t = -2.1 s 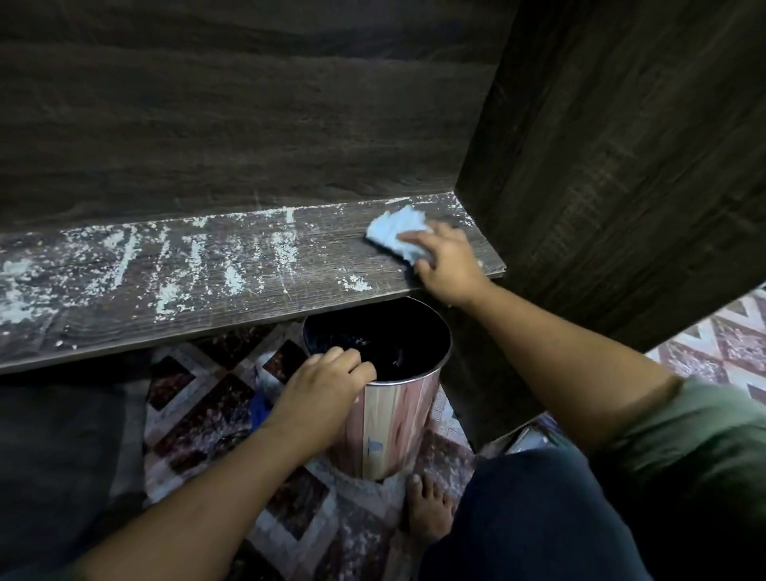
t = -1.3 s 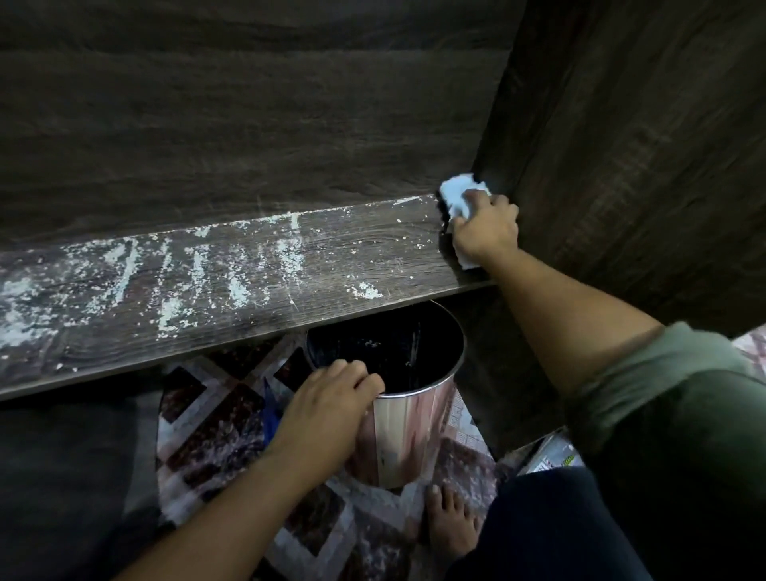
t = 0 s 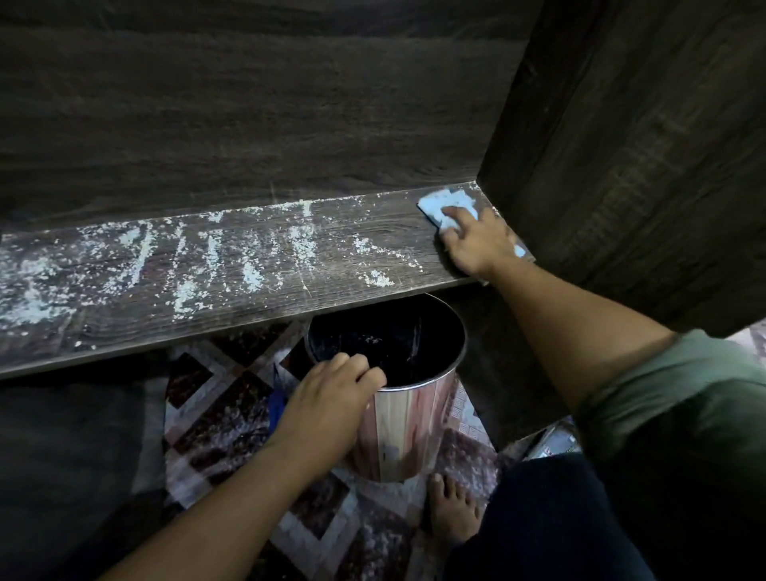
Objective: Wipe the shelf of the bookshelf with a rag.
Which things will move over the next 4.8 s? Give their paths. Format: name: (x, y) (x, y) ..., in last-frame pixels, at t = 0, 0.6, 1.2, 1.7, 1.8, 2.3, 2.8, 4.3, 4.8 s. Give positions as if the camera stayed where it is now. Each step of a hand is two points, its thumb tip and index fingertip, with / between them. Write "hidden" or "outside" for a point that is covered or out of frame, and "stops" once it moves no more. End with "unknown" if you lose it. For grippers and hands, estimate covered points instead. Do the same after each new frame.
light blue rag: (450, 210) (384, 247) (382, 214) (359, 267) (363, 280) (351, 160) (345, 196) (356, 263) (394, 225)
wood-patterned trash bin: (390, 386) (391, 395) (384, 392) (375, 395) (373, 397) (371, 385) (367, 380) (377, 386) (382, 390)
right hand: (447, 224)/(448, 208) (397, 271)/(386, 252) (397, 231)/(382, 212) (390, 281)/(354, 271) (397, 291)/(360, 285) (357, 179)/(353, 158) (362, 218)/(340, 199) (393, 277)/(354, 271) (418, 247)/(395, 222)

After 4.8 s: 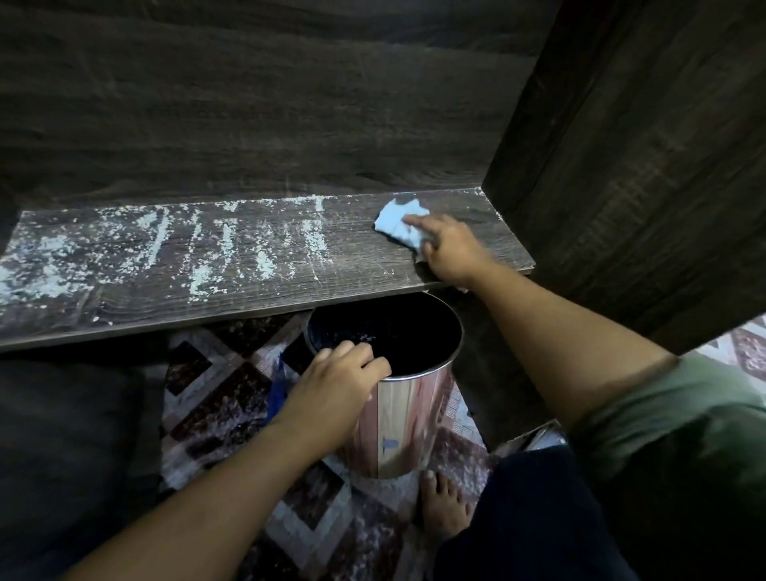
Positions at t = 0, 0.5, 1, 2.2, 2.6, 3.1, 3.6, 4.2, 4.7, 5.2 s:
light blue rag: (403, 224) (437, 228) (472, 194) (487, 191) (429, 204) (455, 200) (460, 194) (459, 195) (466, 196) (413, 174)
wood-patterned trash bin: (388, 380) (391, 373) (392, 357) (392, 352) (391, 351) (392, 353) stops
left hand: (361, 412)/(379, 384) (361, 399)/(382, 372) (371, 382)/(387, 358) (369, 371)/(385, 350) (372, 371)/(387, 350) (367, 375)/(385, 352) (366, 376)/(385, 351) (367, 377)/(386, 352) (367, 375)/(390, 349) (362, 385)/(385, 354)
right hand: (425, 245)/(404, 221) (465, 251)/(441, 228) (453, 212)/(466, 189) (456, 213)/(480, 189) (443, 223)/(431, 204) (451, 205)/(450, 190) (448, 205)/(457, 188) (448, 207)/(454, 190) (453, 208)/(462, 191) (427, 192)/(416, 166)

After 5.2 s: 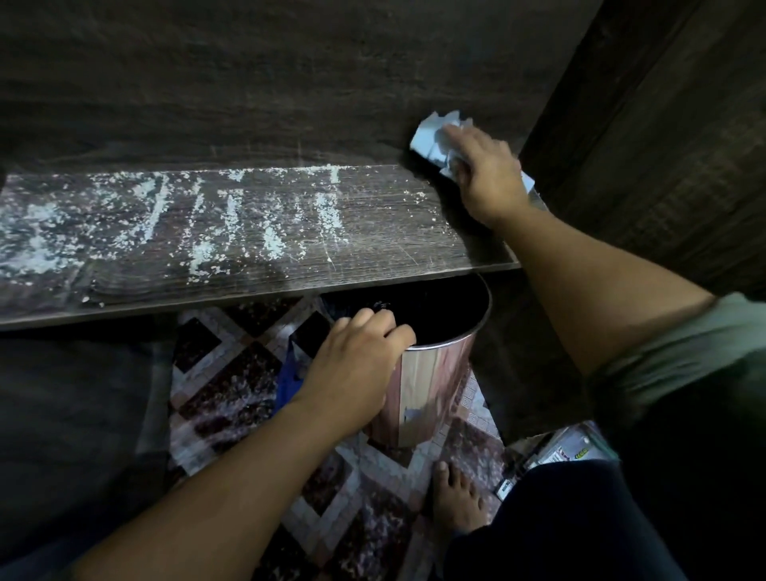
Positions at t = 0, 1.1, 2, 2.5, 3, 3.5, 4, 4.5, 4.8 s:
light blue rag: (443, 143) (402, 252) (419, 273) (391, 145) (370, 184) (405, 253) (461, 191) (524, 178) (454, 185)
wood-patterned trash bin: (408, 351) (413, 377) (406, 382) (400, 364) (400, 369) (399, 372) (398, 372) (400, 371) (398, 366)
left hand: (377, 380)/(403, 348) (376, 402)/(396, 378) (370, 407)/(397, 382) (389, 373)/(405, 347) (383, 378)/(401, 358) (373, 404)/(391, 373) (372, 402)/(394, 374) (373, 401)/(395, 375) (374, 392)/(395, 368)
right hand: (457, 163)/(446, 133) (424, 264)/(390, 243) (433, 285)/(420, 255) (408, 172)/(402, 130) (389, 193)/(365, 163) (431, 253)/(397, 228) (455, 208)/(468, 178) (505, 193)/(522, 173) (463, 196)/(460, 172)

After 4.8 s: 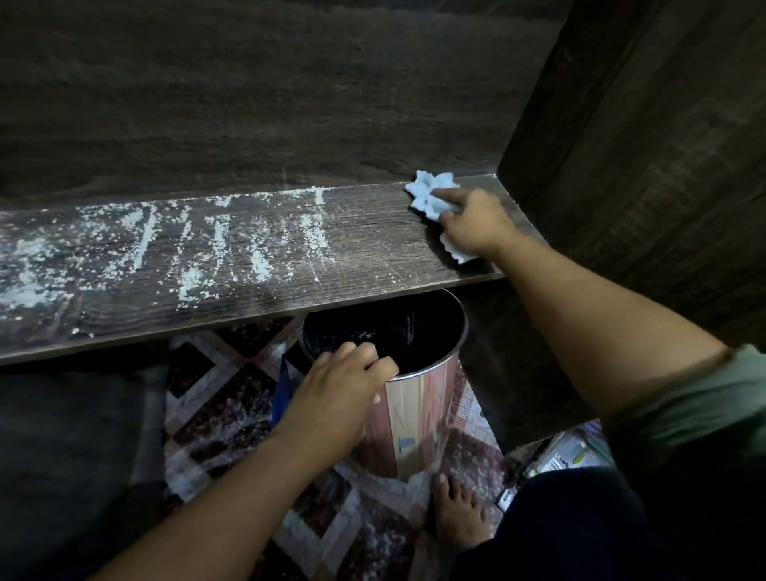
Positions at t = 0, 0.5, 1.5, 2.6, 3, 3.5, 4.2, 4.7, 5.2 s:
light blue rag: (436, 200) (425, 196) (401, 190) (378, 210) (375, 228) (372, 256) (339, 207) (390, 228) (377, 300)
wood-patterned trash bin: (389, 380) (387, 378) (385, 381) (392, 398) (389, 405) (383, 395) (376, 395) (375, 409) (375, 424)
left hand: (366, 408)/(386, 382) (362, 405)/(386, 373) (359, 408)/(379, 379) (370, 421)/(402, 405) (376, 419)/(414, 386) (361, 422)/(403, 388) (360, 432)/(392, 414) (350, 463)/(387, 437) (336, 479)/(382, 433)
right hand: (444, 210)/(441, 187) (427, 209)/(422, 191) (401, 207)/(401, 181) (379, 234)/(374, 209) (384, 249)/(370, 222) (392, 258)/(370, 252) (356, 216)/(335, 211) (412, 238)/(391, 224) (398, 313)/(366, 299)

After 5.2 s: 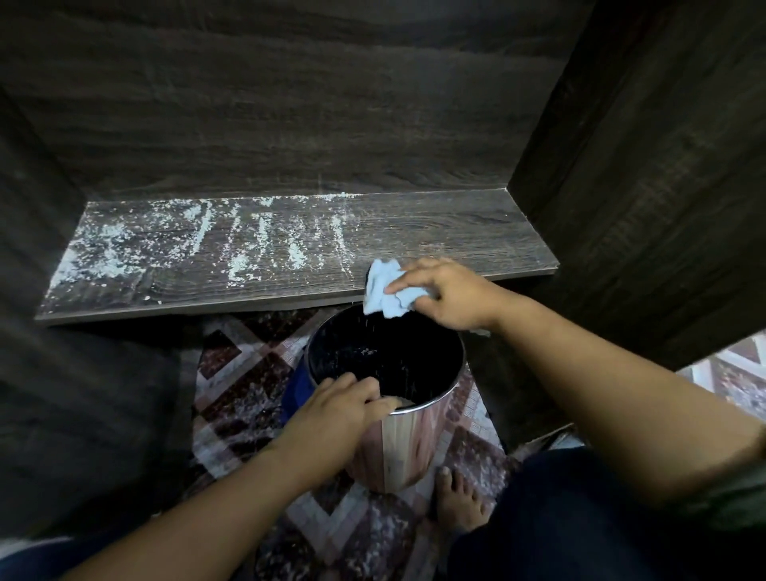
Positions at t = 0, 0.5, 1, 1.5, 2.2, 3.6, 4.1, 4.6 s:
light blue rag: (394, 289) (404, 260) (507, 207) (469, 184) (443, 195) (379, 215) (383, 206) (375, 258)
wood-patterned trash bin: (387, 397) (392, 394) (405, 369) (402, 359) (395, 357) (391, 362) (393, 374) (393, 382)
left hand: (351, 442)/(393, 404) (370, 422)/(404, 395) (391, 359)/(434, 332) (390, 373)/(419, 344) (374, 376)/(405, 344) (363, 385)/(403, 348) (364, 409)/(403, 378) (366, 406)/(400, 378)
right hand: (412, 301)/(385, 288) (418, 286)/(408, 257) (491, 214)/(508, 196) (469, 205)/(468, 176) (428, 210)/(448, 184) (398, 208)/(374, 210) (393, 222)/(375, 205) (399, 268)/(368, 263)

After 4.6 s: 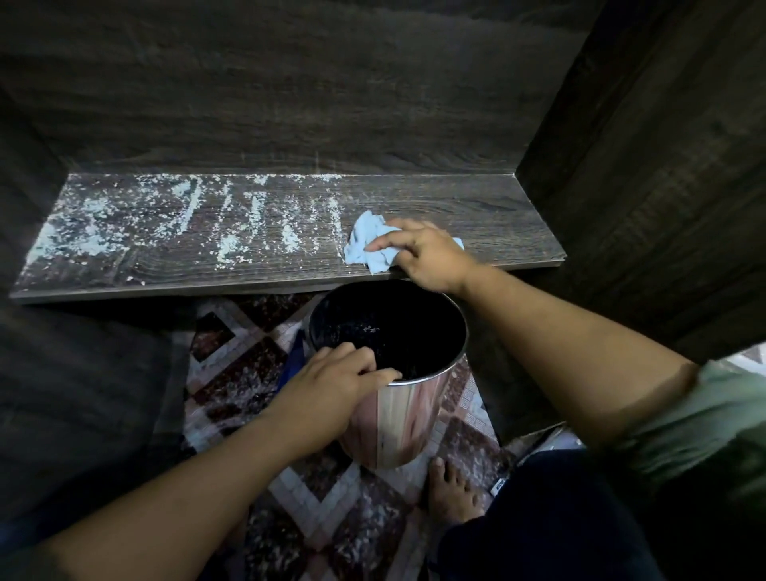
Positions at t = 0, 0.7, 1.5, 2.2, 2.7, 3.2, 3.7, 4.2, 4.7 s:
light blue rag: (373, 243) (390, 244) (411, 191) (405, 261) (457, 205) (408, 191) (408, 283) (407, 260) (399, 239)
left hand: (359, 398)/(395, 370) (349, 393)/(392, 365) (363, 367)/(408, 338) (353, 379)/(398, 346) (354, 375)/(401, 343) (350, 387)/(394, 354) (348, 393)/(392, 358) (356, 379)/(395, 350) (354, 374)/(395, 348)
right hand: (398, 255)/(366, 249) (407, 275)/(385, 249) (424, 218)/(412, 190) (434, 275)/(407, 271) (451, 230)/(449, 212) (403, 210)/(404, 187) (442, 276)/(406, 281) (439, 258)/(410, 257) (419, 258)/(411, 213)

